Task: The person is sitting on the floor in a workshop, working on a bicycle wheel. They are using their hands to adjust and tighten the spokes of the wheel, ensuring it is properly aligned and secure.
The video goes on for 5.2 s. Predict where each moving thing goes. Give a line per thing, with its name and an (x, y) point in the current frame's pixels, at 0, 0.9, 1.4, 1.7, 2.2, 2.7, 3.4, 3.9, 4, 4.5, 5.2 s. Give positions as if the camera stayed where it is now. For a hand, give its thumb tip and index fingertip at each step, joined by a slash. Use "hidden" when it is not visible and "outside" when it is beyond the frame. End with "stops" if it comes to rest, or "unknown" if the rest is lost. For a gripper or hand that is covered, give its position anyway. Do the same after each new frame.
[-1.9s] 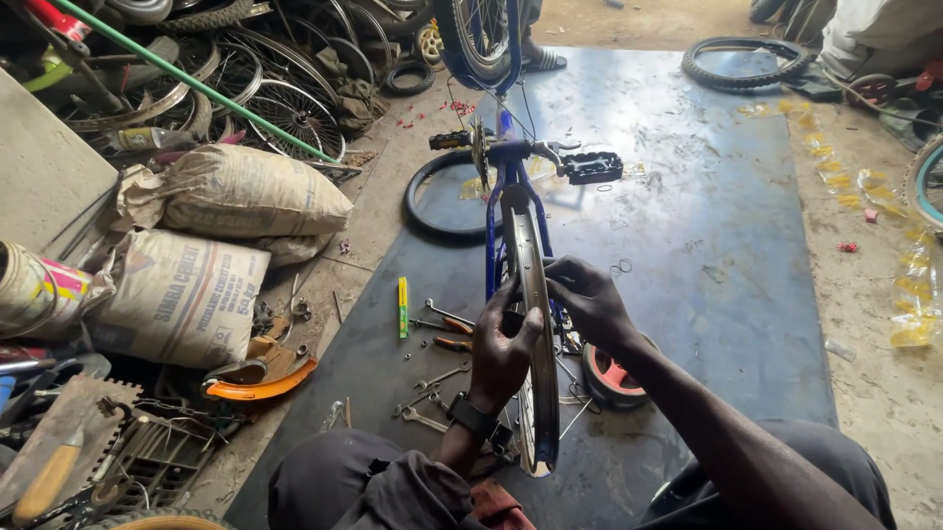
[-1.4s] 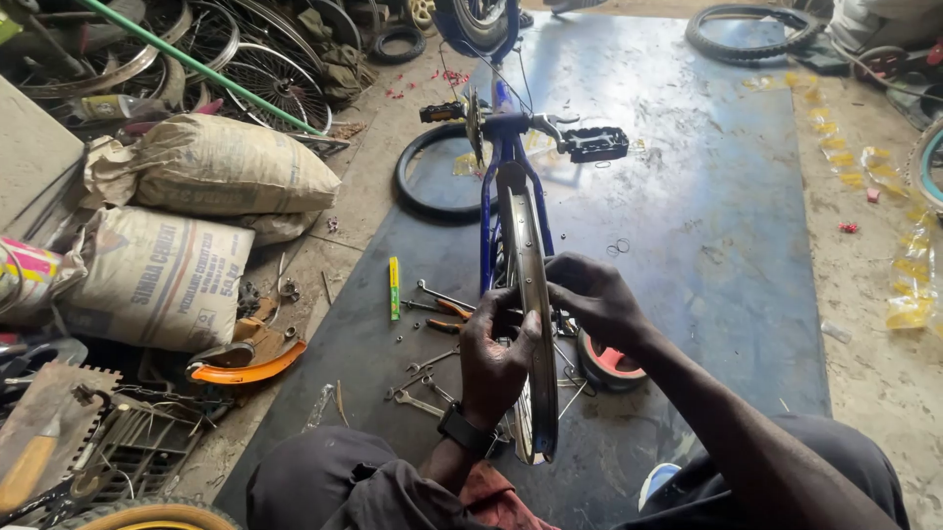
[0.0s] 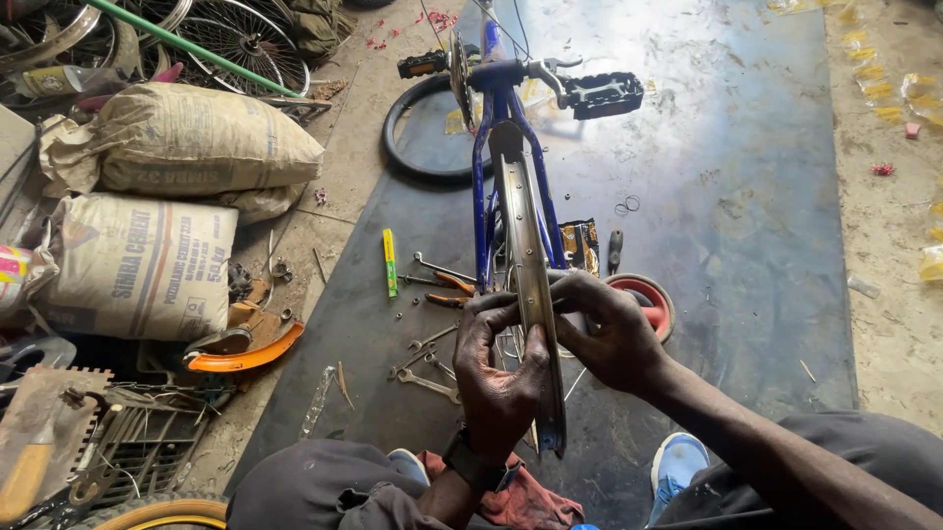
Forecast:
silver spoked bicycle wheel without tire: (529, 302) (527, 311) (536, 308) (545, 305) (545, 305) (544, 301) (544, 287) (524, 291) (521, 291) (524, 292) (545, 291)
left hand: (534, 331)/(533, 311) (530, 308)/(523, 306) (528, 290)/(522, 292) (530, 268)/(526, 275) (528, 266)/(524, 272) (522, 228)/(511, 229) (511, 176)/(514, 197) (506, 160)/(507, 176) (501, 167)/(502, 169) (509, 162)/(499, 184) (514, 176)/(517, 206)
right hand: (538, 319)/(535, 304) (530, 303)/(527, 285) (530, 293)/(525, 266) (537, 273)/(530, 251) (535, 273)/(532, 252) (529, 247)/(526, 220) (530, 193)/(524, 177) (523, 195)/(519, 180) (524, 198)/(521, 184) (524, 197)/(524, 185) (518, 200)/(517, 189)

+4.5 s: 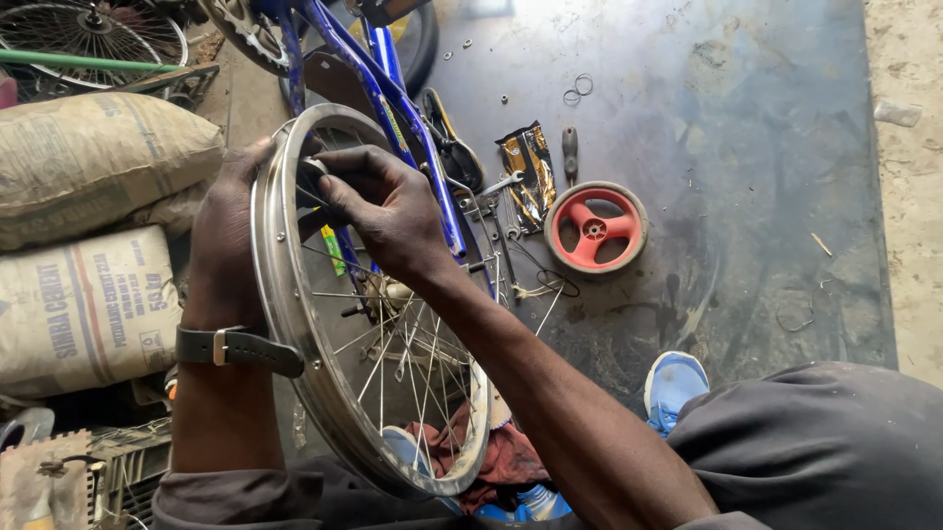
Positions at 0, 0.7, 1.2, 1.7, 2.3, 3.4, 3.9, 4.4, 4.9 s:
silver spoked bicycle wheel without tire: (373, 300) (363, 317) (336, 343) (335, 357) (310, 381) (332, 369) (339, 345) (330, 346) (281, 382)
small metal spoke wrench: (314, 166) hidden hidden hidden hidden (326, 244) (318, 239) hidden hidden
left hand: (270, 136)/(289, 163) (244, 173)/(285, 207) (252, 239)/(281, 273) (260, 269)/(280, 300) (248, 316)/(232, 266) (277, 343)/(267, 271) (286, 323)/(276, 254) (285, 312)/(282, 267) (236, 360)/(249, 305)
right hand: (320, 176)/(319, 156) (311, 185)/(316, 164) (319, 220)/(310, 226) (357, 245)/(325, 245) (310, 254)/(299, 248) (341, 241)/(309, 219) (328, 243)/(299, 223) (333, 262)/(287, 250) (308, 291)/(284, 249)

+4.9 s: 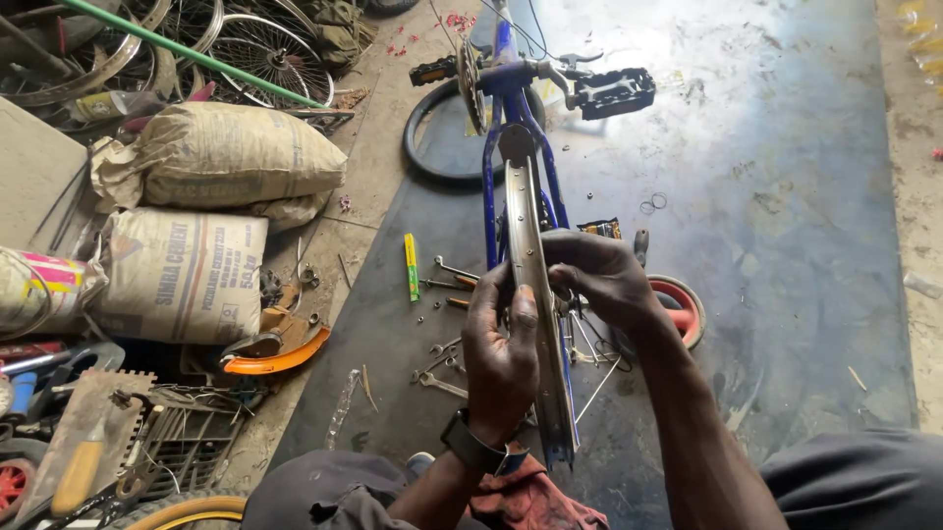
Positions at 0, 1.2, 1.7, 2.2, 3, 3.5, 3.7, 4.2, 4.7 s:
silver spoked bicycle wheel without tire: (538, 312) (532, 329) (534, 339) (535, 326) (537, 335) (536, 327) (538, 326) (530, 325) (539, 334)
left hand: (523, 287)/(525, 259) (527, 298)/(499, 253) (528, 300)/(503, 255) (527, 298)/(500, 259) (524, 292)/(537, 253) (525, 299)/(526, 260) (526, 304)/(515, 262) (529, 301)/(510, 266) (524, 293)/(546, 260)
right hand: (547, 265)/(531, 235) (532, 268)/(557, 262) (539, 281)/(540, 245) (521, 272)/(542, 256) (556, 282)/(551, 264) (541, 276)/(538, 255) (539, 265)/(558, 271) (535, 265)/(562, 273) (543, 283)/(542, 277)

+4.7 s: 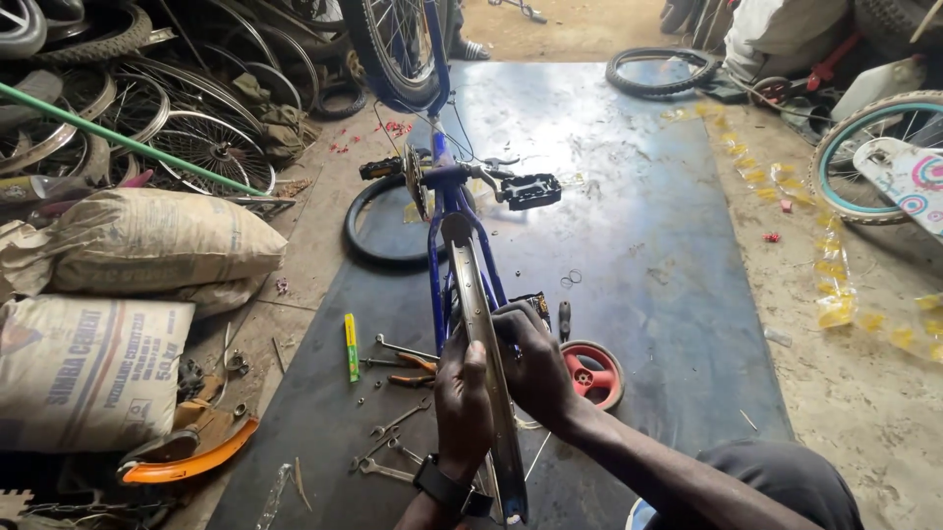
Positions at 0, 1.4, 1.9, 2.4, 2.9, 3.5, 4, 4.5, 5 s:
silver spoked bicycle wheel without tire: (486, 380) (478, 353) (479, 364) (490, 375) (492, 369) (512, 352) (508, 359) (498, 364) (498, 364)
small metal spoke wrench: hidden hidden hidden hidden (500, 309) (495, 295) (495, 286) hidden hidden
left hand: (473, 344)/(488, 318) (468, 350)/(461, 308) (468, 339)/(463, 306) (476, 342)/(470, 299) (483, 347)/(473, 305) (481, 331)/(479, 300) (479, 335)/(477, 304) (477, 341)/(477, 311) (478, 340)/(460, 296)
right hand: (487, 338)/(486, 333) (489, 331)/(476, 312) (487, 324)/(472, 313) (497, 329)/(484, 313) (503, 319)/(501, 303) (494, 309)/(492, 297) (491, 320)/(485, 296) (480, 320)/(479, 305) (481, 314)/(481, 301)

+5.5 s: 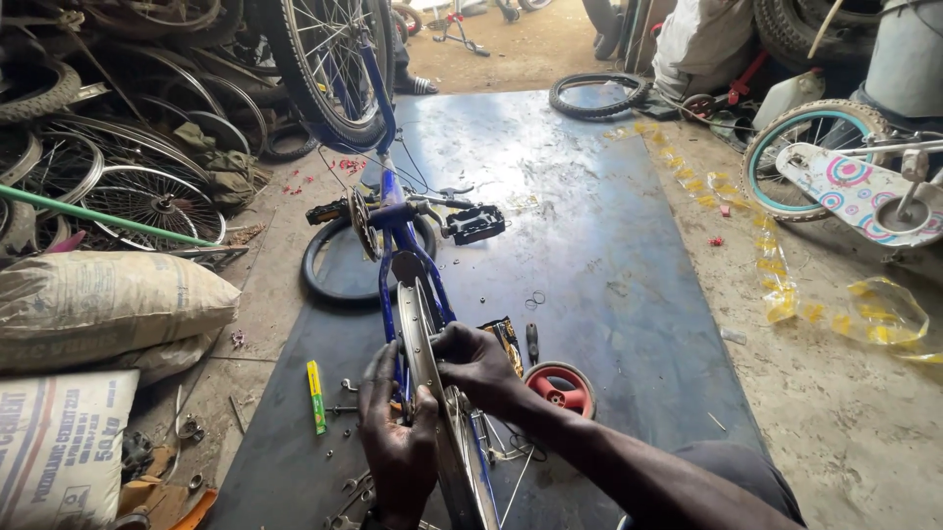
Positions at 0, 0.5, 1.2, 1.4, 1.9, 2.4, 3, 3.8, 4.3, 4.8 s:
left hand: (423, 391)/(396, 339) (429, 398)/(408, 343) (429, 395)/(409, 347) (430, 400)/(410, 348) (427, 395)/(408, 349) (426, 388)/(412, 348) (424, 393)/(413, 359) (426, 390)/(402, 336) (423, 390)/(404, 347) (421, 378)/(408, 346)
right hand: (425, 365)/(429, 352) (430, 368)/(433, 355) (429, 368)/(436, 358) (431, 370)/(441, 364) (438, 362)/(434, 339) (438, 349)/(438, 340) (426, 360)/(418, 346) (416, 380)/(408, 357) (429, 357)/(416, 344) (437, 352)/(434, 341)

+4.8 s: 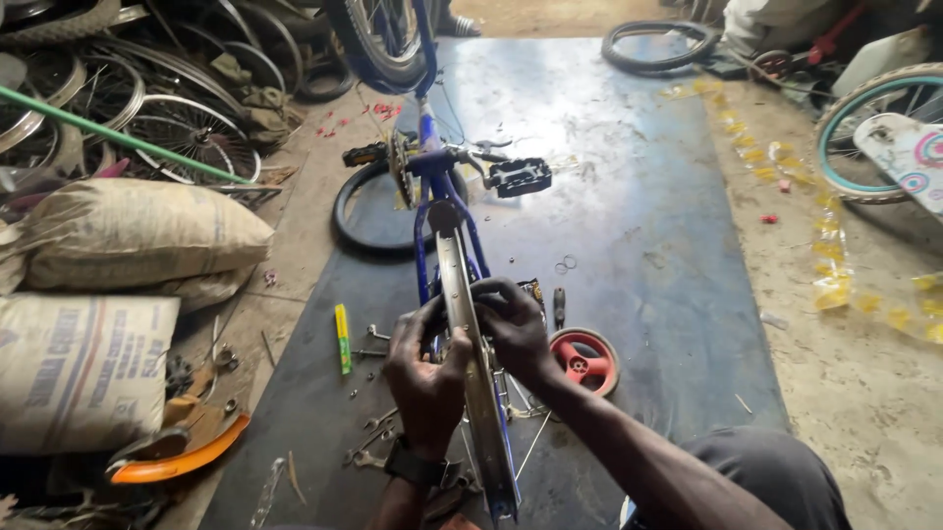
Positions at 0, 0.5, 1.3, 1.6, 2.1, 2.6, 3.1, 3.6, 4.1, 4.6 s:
left hand: (455, 331)/(442, 297) (456, 333)/(464, 327) (456, 343)/(442, 304) (453, 341)/(439, 297) (457, 342)/(438, 297) (464, 371)/(448, 302) (461, 347)/(453, 306) stops
right hand: (469, 307)/(468, 296) (462, 302)/(445, 294) (460, 321)/(441, 303) (459, 318)/(446, 301) (471, 313)/(453, 296) (469, 291)/(463, 282) (466, 309)/(454, 290) stops

